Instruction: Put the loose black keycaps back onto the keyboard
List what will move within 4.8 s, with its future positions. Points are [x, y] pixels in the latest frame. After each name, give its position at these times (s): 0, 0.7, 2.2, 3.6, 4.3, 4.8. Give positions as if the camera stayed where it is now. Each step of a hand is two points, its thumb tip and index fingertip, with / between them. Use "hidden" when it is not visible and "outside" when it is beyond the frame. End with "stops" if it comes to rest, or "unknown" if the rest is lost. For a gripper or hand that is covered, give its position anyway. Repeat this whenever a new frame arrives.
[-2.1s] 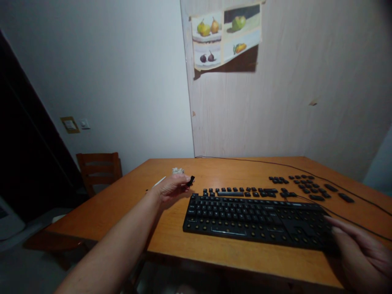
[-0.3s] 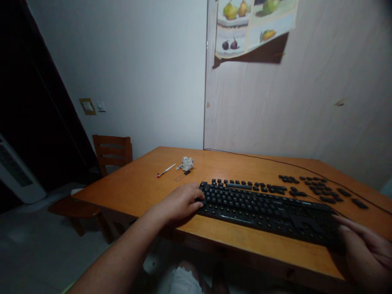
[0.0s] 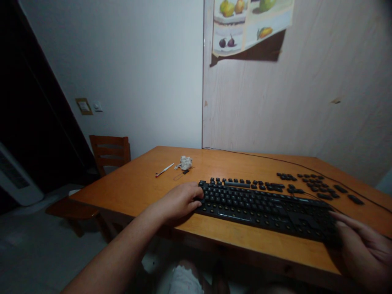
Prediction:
left hand: [200, 205]/[201, 203] [201, 203]/[204, 203] [194, 200]/[197, 198] [195, 202]/[196, 201] [194, 201]/[195, 200] [192, 198]/[194, 197]

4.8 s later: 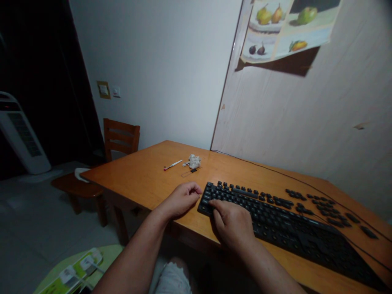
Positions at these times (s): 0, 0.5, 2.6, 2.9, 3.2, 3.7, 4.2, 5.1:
right hand: [217, 210]/[209, 205] [218, 209]/[211, 207] [277, 187]/[271, 183] [267, 183]/[264, 184] [258, 181]/[256, 183] [228, 182]/[227, 182] [221, 183]/[221, 184] [222, 182]/[222, 183]

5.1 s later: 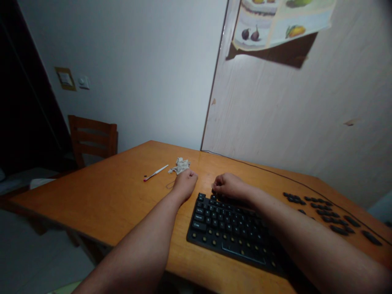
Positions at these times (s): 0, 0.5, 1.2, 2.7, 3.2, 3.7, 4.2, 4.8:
small black keycap: [214, 189] [213, 188] [213, 189] [213, 229] stops
right hand: [216, 191]/[216, 193] [216, 189]/[215, 189] [215, 192]/[214, 190] [219, 235]/[215, 232] [218, 234]/[219, 239] [218, 235]/[218, 241] [227, 249]/[211, 227] [222, 250]/[210, 227]

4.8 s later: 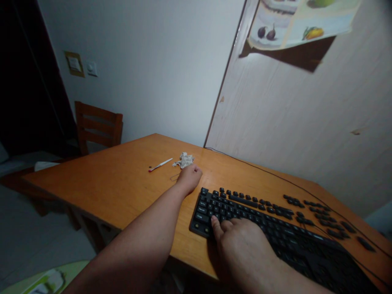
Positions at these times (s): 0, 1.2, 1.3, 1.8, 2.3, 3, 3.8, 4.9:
small black keycap: [222, 190] [222, 190] [222, 190] [222, 190] [222, 188] [222, 188] [225, 210] [221, 222]
right hand: [222, 241]/[212, 220] [226, 240]/[216, 233] [226, 240]/[216, 233] [235, 204]/[227, 202] [226, 189]/[223, 189] [224, 191]/[222, 188] [229, 214]/[226, 213] [226, 228]/[226, 237]

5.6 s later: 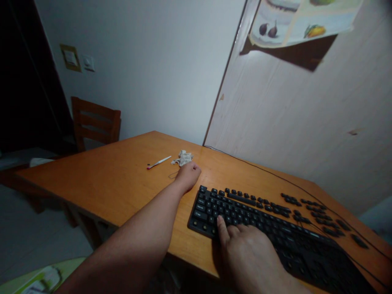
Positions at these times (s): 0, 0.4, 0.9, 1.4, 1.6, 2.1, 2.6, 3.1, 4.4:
right hand: [230, 243]/[217, 221] [233, 243]/[218, 221] [233, 247]/[220, 230] [238, 230]/[225, 222] [239, 198]/[235, 197] [230, 190]/[229, 190] [228, 190]/[227, 188] [230, 187]/[231, 186] [231, 193]/[229, 190]

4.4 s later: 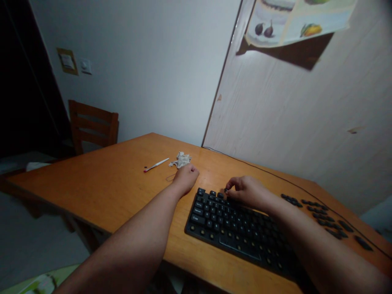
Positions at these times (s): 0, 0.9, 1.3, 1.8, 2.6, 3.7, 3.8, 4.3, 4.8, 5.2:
small black keycap: [227, 190] [225, 229] stops
small black keycap: [233, 194] [233, 194] [233, 194] [233, 194] [233, 194] [233, 192] [233, 193] [237, 205] [232, 231] [232, 231]
right hand: [229, 195]/[228, 192] [230, 235]/[228, 238] [231, 239]/[229, 243] [240, 249]/[223, 230] [241, 249]/[226, 237] [236, 195]/[233, 192] [236, 195]/[233, 192] [240, 211]/[236, 209] [240, 237]/[236, 241] [239, 235]/[238, 243]

